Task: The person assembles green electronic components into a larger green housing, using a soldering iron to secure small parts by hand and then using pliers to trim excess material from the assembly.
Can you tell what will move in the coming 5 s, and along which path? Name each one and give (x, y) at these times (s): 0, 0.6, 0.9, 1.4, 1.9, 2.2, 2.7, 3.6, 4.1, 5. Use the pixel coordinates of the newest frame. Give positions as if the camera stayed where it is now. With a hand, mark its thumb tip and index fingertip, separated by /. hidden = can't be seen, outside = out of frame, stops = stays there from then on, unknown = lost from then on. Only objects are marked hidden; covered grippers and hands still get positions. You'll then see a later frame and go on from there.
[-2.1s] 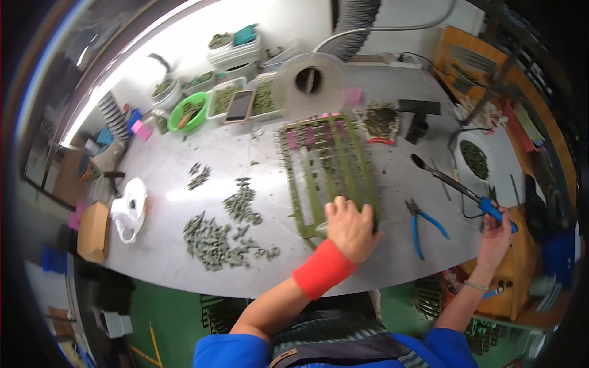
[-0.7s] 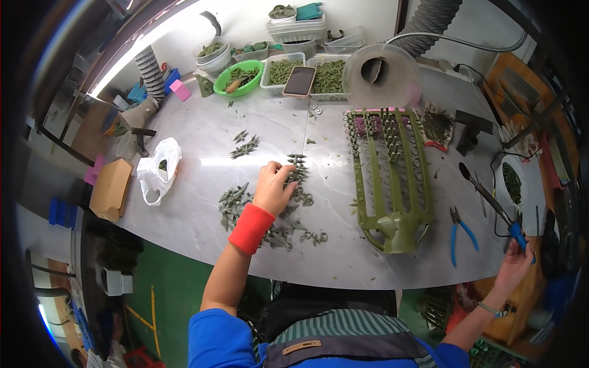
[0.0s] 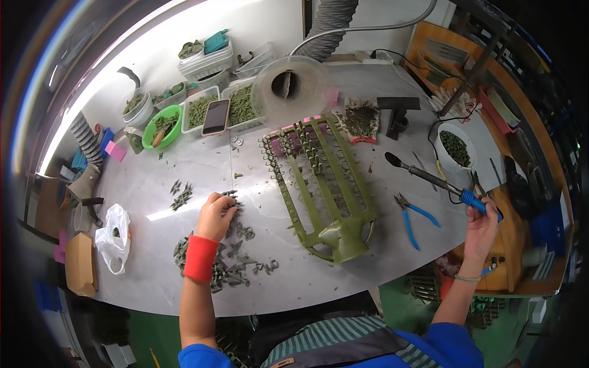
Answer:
blue-handled soldering iron: (445, 186) (446, 188) (446, 185) (445, 166) (417, 106) stops
large green slatted housing: (322, 187) (322, 187) (322, 187) (322, 187) (322, 187) (322, 187) (322, 187) (319, 187) (320, 186) (355, 175)
left hand: (234, 209)/(233, 203) (233, 216)/(228, 207) (232, 215)/(226, 208) (231, 214)/(225, 207) (228, 219)/(223, 202) (234, 243)/(233, 228) (267, 267)/(270, 255) (310, 253)/(318, 245) (309, 244)/(319, 238) (351, 260)/(352, 244)
right hand: (491, 205)/(484, 200) (489, 208)/(484, 202) (488, 205)/(482, 198) (483, 185)/(478, 179) (450, 103)/(444, 105) (445, 105)/(442, 111) (505, 223)/(458, 251) (367, 237)/(374, 245) (366, 232)/(369, 239) (390, 231)/(377, 226)

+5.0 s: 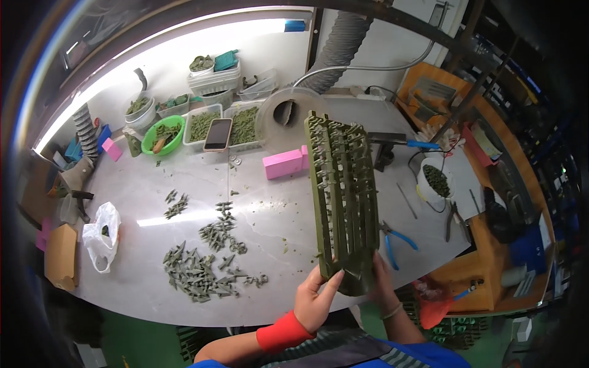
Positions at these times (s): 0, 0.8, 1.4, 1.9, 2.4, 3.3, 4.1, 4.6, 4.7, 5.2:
blue-handled cutting pliers: (392, 239) (392, 239) (392, 239) (392, 239) (392, 239) (315, 222) (306, 210) (303, 210) (301, 209) (300, 206)
large green slatted housing: (343, 201) (373, 197) (326, 216) (316, 212) (318, 208) (312, 203) stops
left hand: (338, 276)/(339, 262) (385, 301)/(383, 266) (323, 278)/(326, 266) (311, 271)/(315, 257) (321, 265)/(323, 254) (276, 207)/(274, 199) (281, 204)/(279, 201) (268, 200)/(268, 195) (270, 200)/(270, 195) (277, 199)/(277, 192)
right hand: (373, 253)/(360, 249) (374, 273)/(356, 266) (375, 246)/(363, 244) (361, 243)/(354, 238) (391, 245)/(407, 226) (326, 246)/(332, 218) (324, 225)/(317, 204) (311, 235)/(320, 207) (309, 235)/(319, 206) (312, 226)/(318, 208)

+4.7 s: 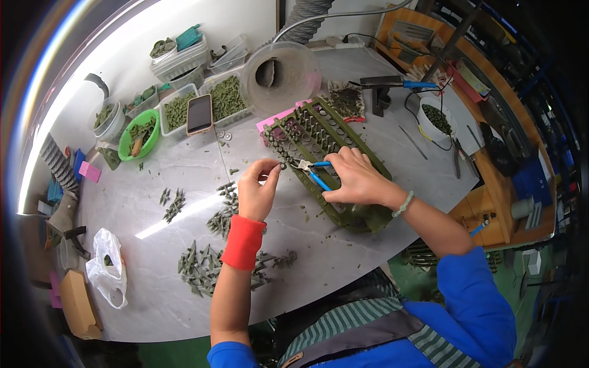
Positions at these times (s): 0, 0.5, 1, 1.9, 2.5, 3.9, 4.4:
blue-handled cutting pliers: (315, 170) (312, 167) (322, 172) (311, 166) (307, 164) (300, 163) (297, 160)
left hand: (277, 168)/(276, 164) (284, 165)/(282, 158) (225, 163)/(225, 160) (280, 158)/(278, 153) (279, 158)/(277, 155) (270, 152)/(268, 149) (245, 159)/(243, 154)
right hand: (329, 196)/(331, 163) (329, 187)/(330, 166) (336, 196)/(336, 168) (322, 192)/(328, 159) (319, 187)/(324, 166) (312, 187)/(319, 169) (301, 184)/(316, 161)

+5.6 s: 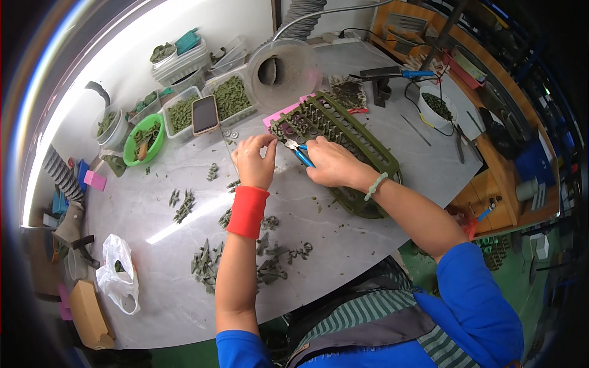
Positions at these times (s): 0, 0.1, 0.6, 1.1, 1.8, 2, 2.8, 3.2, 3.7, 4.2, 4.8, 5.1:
blue-handled cutting pliers: (301, 152) (300, 155) (296, 153) (296, 152) (293, 149) (291, 148) (289, 145) (288, 147) (287, 147) (288, 144) (422, 153) (415, 161)
left hand: (274, 142)/(271, 140) (269, 143)/(266, 141) (261, 144)/(257, 136) (274, 137)/(273, 131) (238, 152)/(234, 146) (249, 144)/(246, 134) (271, 127)/(267, 122) (269, 124)/(267, 123) (268, 124)/(267, 121) (257, 125)/(256, 123) (265, 169)/(265, 160) (232, 170)/(230, 163)
right hand: (308, 176)/(316, 156) (306, 177)/(315, 158) (299, 175)/(316, 153) (300, 167)/(315, 164) (294, 168)/(310, 151) (291, 168)/(309, 151) (293, 162)/(306, 160) (285, 166)/(307, 161) (286, 168)/(305, 163) (292, 162)/(305, 157) (422, 166)/(425, 146) (412, 172)/(413, 152)

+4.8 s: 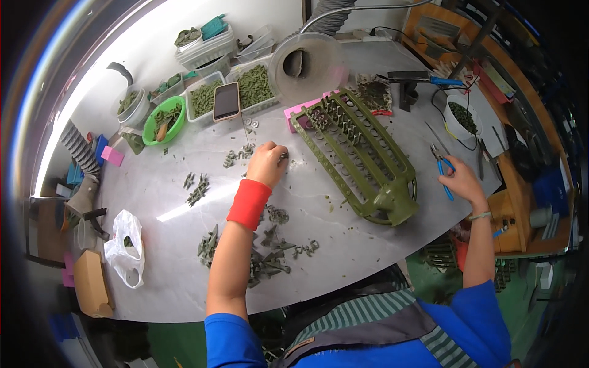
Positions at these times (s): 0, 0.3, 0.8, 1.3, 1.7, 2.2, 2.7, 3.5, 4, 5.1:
blue-handled soldering iron: (423, 80) (423, 80) (428, 83) (441, 79) (485, 118) (441, 178) (365, 157) (361, 149) (367, 161) (373, 158)
small green spiked component: hidden hidden hidden (250, 175) (253, 165) (287, 123) (288, 122) (290, 123) (289, 127) hidden
left hand: (284, 161)/(285, 152) (251, 158)/(249, 151) (243, 171)/(243, 165) (252, 176)/(246, 170) (256, 168)/(250, 166) (286, 126)/(283, 122) (288, 123)/(286, 118) (291, 125)/(290, 120) (247, 177)/(244, 171) (291, 131)/(289, 124)
right hand: (441, 179)/(447, 159) (431, 183)/(435, 162) (455, 81)/(451, 86) (475, 90)/(466, 86) (516, 137)/(507, 129) (463, 218)/(456, 213) (381, 198)/(378, 187) (374, 189)/(372, 180) (399, 208)/(392, 199) (389, 196)/(385, 186)

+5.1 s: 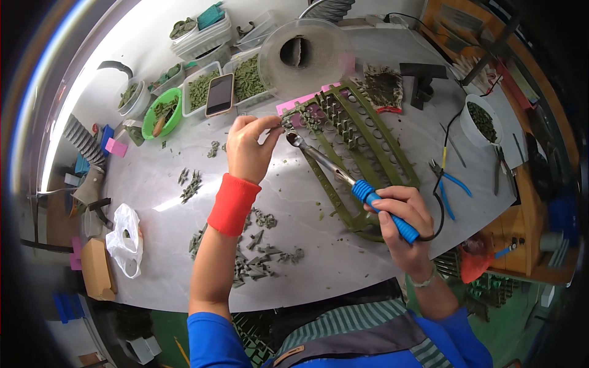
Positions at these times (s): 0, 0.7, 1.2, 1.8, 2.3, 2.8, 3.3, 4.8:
blue-handled soldering iron: (352, 182) (354, 178) (367, 196) (361, 185) (362, 179) (374, 201) (381, 207) (388, 205)
left hand: (280, 130)/(278, 122) (286, 130)/(284, 121) (247, 196)/(253, 182) (287, 138)/(285, 130) (290, 136)/(290, 127) (239, 203)/(238, 197) (246, 215)/(240, 209) (205, 185)/(202, 182)
right hand: (380, 215)/(376, 204) (381, 211)/(380, 201) (404, 229)/(398, 219) (392, 214)/(388, 204) (390, 210)/(388, 201) (415, 231)/(408, 221) (418, 234)/(413, 227) (428, 232)/(424, 225)

